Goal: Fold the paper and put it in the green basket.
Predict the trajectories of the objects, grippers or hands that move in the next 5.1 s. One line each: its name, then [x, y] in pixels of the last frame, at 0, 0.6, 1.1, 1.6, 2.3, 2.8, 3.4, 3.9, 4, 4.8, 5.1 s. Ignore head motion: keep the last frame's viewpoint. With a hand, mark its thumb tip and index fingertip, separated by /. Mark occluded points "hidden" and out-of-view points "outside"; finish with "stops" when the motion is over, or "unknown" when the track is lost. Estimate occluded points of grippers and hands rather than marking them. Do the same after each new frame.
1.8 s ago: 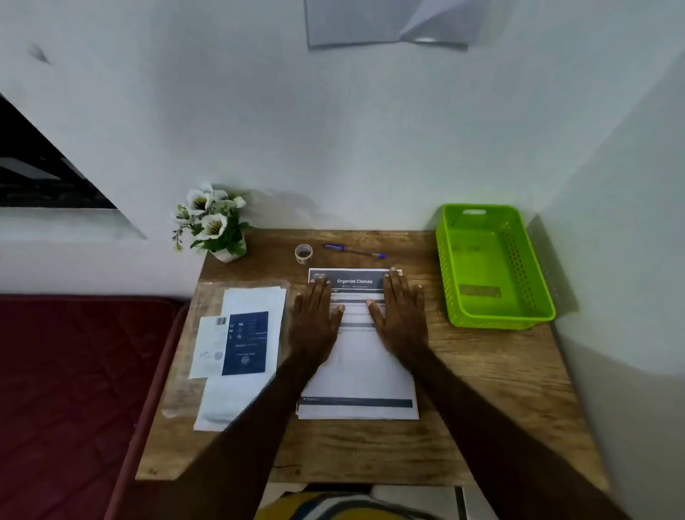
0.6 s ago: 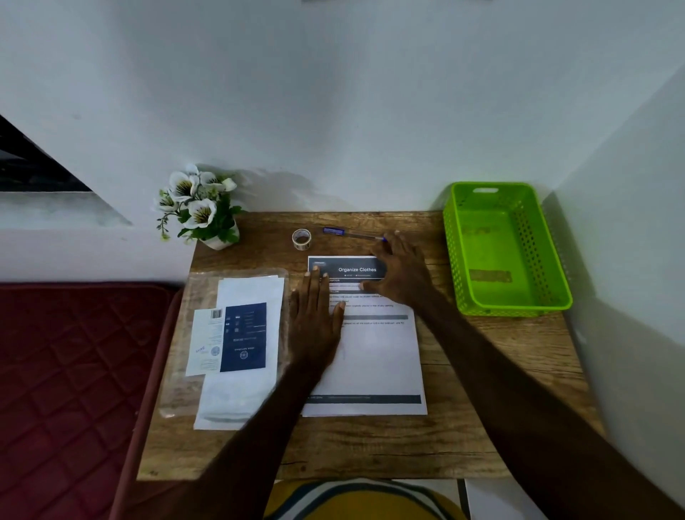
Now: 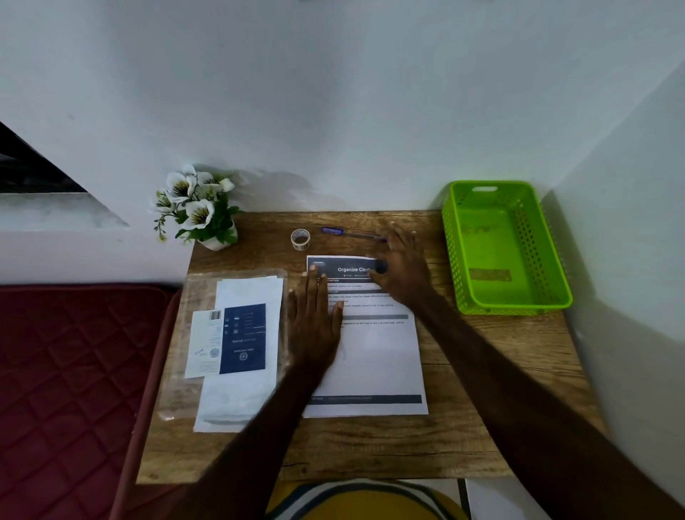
printed paper sheet with dark header: [364, 335] [363, 347] [360, 349] [359, 351] [364, 350] [364, 349] [363, 349] [359, 330] stops
left hand: [336, 303]/[320, 275] [334, 312]/[326, 280] [341, 324]/[336, 295] [343, 324]/[336, 295] [342, 324]/[330, 293] [336, 321]/[322, 291] [327, 321]/[317, 290] [311, 315]/[297, 288] [309, 315]/[296, 288] [339, 327]/[327, 298] [339, 317]/[327, 293]
right hand: [368, 276]/[375, 253] [379, 298]/[374, 284] [380, 320]/[374, 302] [349, 321]/[349, 297] [384, 319]/[395, 292] [363, 317]/[375, 281] [361, 322]/[371, 287] [370, 287]/[368, 282] [371, 284]/[368, 278] [370, 324]/[370, 303] [350, 319]/[349, 294]

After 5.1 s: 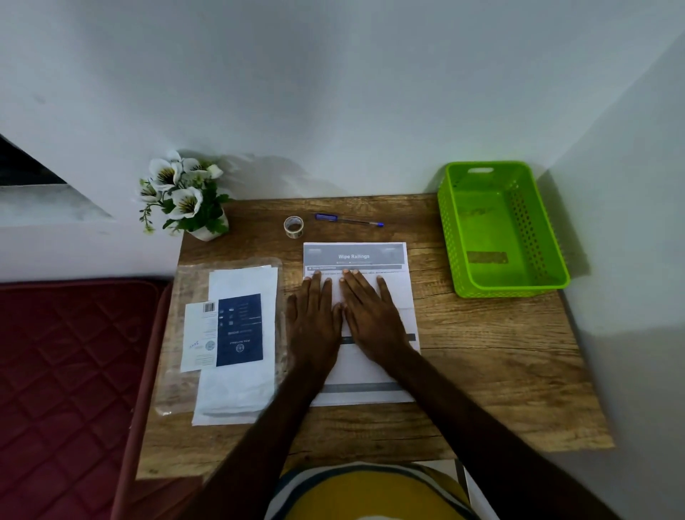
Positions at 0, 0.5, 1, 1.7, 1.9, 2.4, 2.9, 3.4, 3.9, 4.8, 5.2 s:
printed paper sheet with dark header: [354, 313] [360, 309] [356, 312] [355, 309] [358, 305] [356, 288] [355, 296] [357, 291] [361, 290] [357, 301] [357, 301]
left hand: [336, 305]/[324, 280] [335, 305]/[319, 277] [326, 300]/[312, 275] [323, 299]/[307, 273] [317, 304]/[307, 275] [328, 314]/[320, 284] [331, 319]/[323, 292] [339, 308]/[329, 283] [337, 310]/[319, 280] [217, 299]/[214, 278] [190, 313]/[185, 294]
right hand: [347, 306]/[346, 281] [382, 305]/[395, 274] [355, 301]/[368, 265] [347, 308]/[355, 273] [354, 296]/[350, 269] [364, 304]/[359, 286] [353, 317]/[360, 292] [348, 311]/[347, 283] [390, 311]/[408, 278] [284, 387]/[286, 376] [270, 403]/[270, 393]

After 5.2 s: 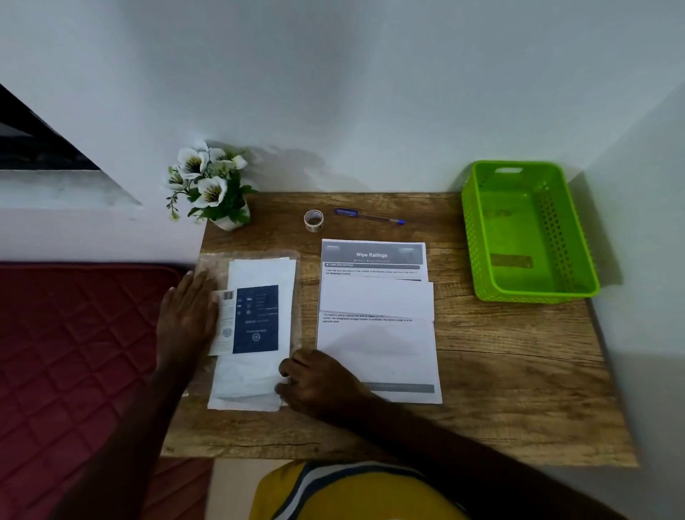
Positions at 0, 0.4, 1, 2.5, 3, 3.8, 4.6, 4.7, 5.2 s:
printed paper sheet with dark header: [377, 299] [377, 299] [377, 299] [377, 299] [377, 299] [377, 299] [380, 292] [381, 291] [386, 288]
white envelope: [255, 332] [255, 332] [250, 337] [228, 270] [286, 306] [282, 285] stops
left hand: [210, 300]/[206, 282] [216, 306]/[215, 284] [215, 304]/[215, 282] [237, 297]/[246, 336] [241, 287]/[248, 290] [243, 287]/[222, 284] [343, 306]/[313, 282] stops
right hand: [283, 394]/[283, 383] [271, 391]/[277, 387] [257, 383]/[258, 375] [275, 251]/[271, 252] [345, 301]/[339, 298] [424, 299]/[438, 294] [397, 299]/[432, 295] [399, 298]/[429, 295] [412, 292]/[420, 303]

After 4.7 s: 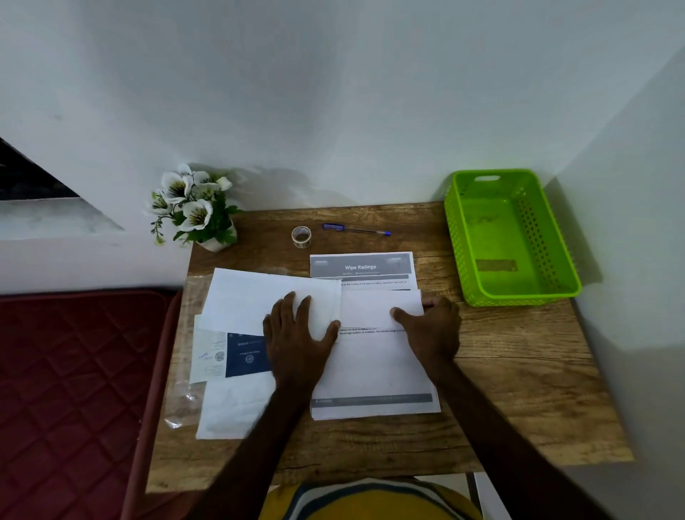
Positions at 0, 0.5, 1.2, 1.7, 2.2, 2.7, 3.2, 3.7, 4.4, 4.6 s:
printed paper sheet with dark header: [372, 309] [377, 307] [420, 290] [406, 299] [397, 292] [391, 290] [369, 300] [365, 304] [356, 296] hidden
white envelope: [271, 305] [271, 305] [271, 306] [271, 306] [271, 306] [271, 307] [271, 306] [273, 306] [283, 305] [288, 305]
left hand: [335, 321]/[305, 299] [331, 320]/[305, 300] [335, 316]/[307, 302] [332, 319]/[316, 317] [323, 317]/[313, 311] [321, 317]/[314, 317] [322, 317]/[315, 316] [323, 319]/[318, 316] [337, 320]/[329, 316] [342, 319]/[333, 315]
right hand: [391, 309]/[420, 304] [403, 302]/[411, 313] [461, 270]/[465, 257] [442, 280]/[455, 257] [436, 276]/[445, 258] [438, 275]/[441, 262] [411, 299]/[412, 286] [411, 307]/[404, 312] [363, 303]/[361, 304] [351, 303]/[349, 305]

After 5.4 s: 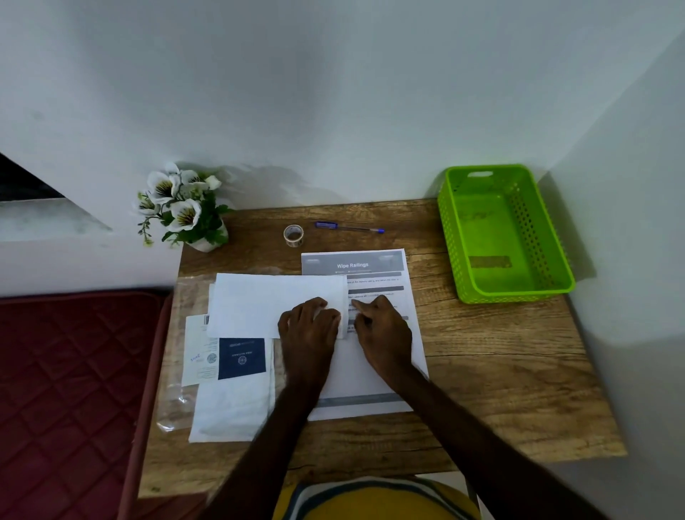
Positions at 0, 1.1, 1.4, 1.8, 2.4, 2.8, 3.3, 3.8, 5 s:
white envelope: [278, 307] [276, 306] [276, 306] [275, 306] [275, 306] [274, 306] [275, 308] [299, 293] [357, 331]
left hand: [332, 322]/[328, 316] [339, 335]/[338, 322] [340, 334]/[338, 322] [338, 319]/[334, 316] [339, 277]/[328, 270] [334, 274]/[332, 272] [333, 264]/[330, 263] [325, 213]/[326, 222] [321, 274]/[317, 262]
right hand: [359, 314]/[357, 298] [340, 293]/[357, 289] [342, 275]/[360, 278] [354, 284]/[357, 290] [336, 319]/[350, 321] [344, 289]/[346, 292] [338, 303]/[343, 321] [368, 267]/[363, 275] [364, 273]/[363, 266]

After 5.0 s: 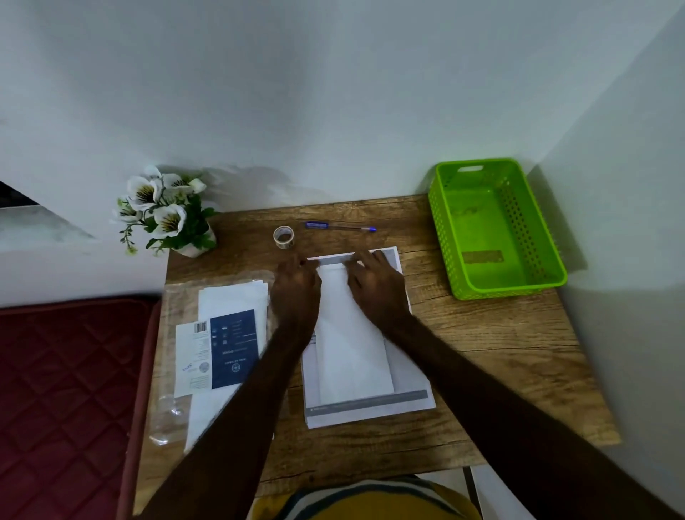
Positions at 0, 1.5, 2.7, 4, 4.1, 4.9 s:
small tape roll: [284, 237] [287, 240] [324, 279] [327, 283] [327, 283] [275, 243]
left hand: [314, 275]/[309, 264] [292, 243]/[284, 246] [319, 283]/[322, 278] [322, 286]/[326, 278] [322, 287]/[327, 278] [273, 249]/[263, 249]
right hand: [357, 273]/[356, 266] [353, 288]/[360, 273] [337, 278]/[337, 268] [346, 271]/[345, 274] [348, 271]/[345, 273] [361, 282]/[356, 285]

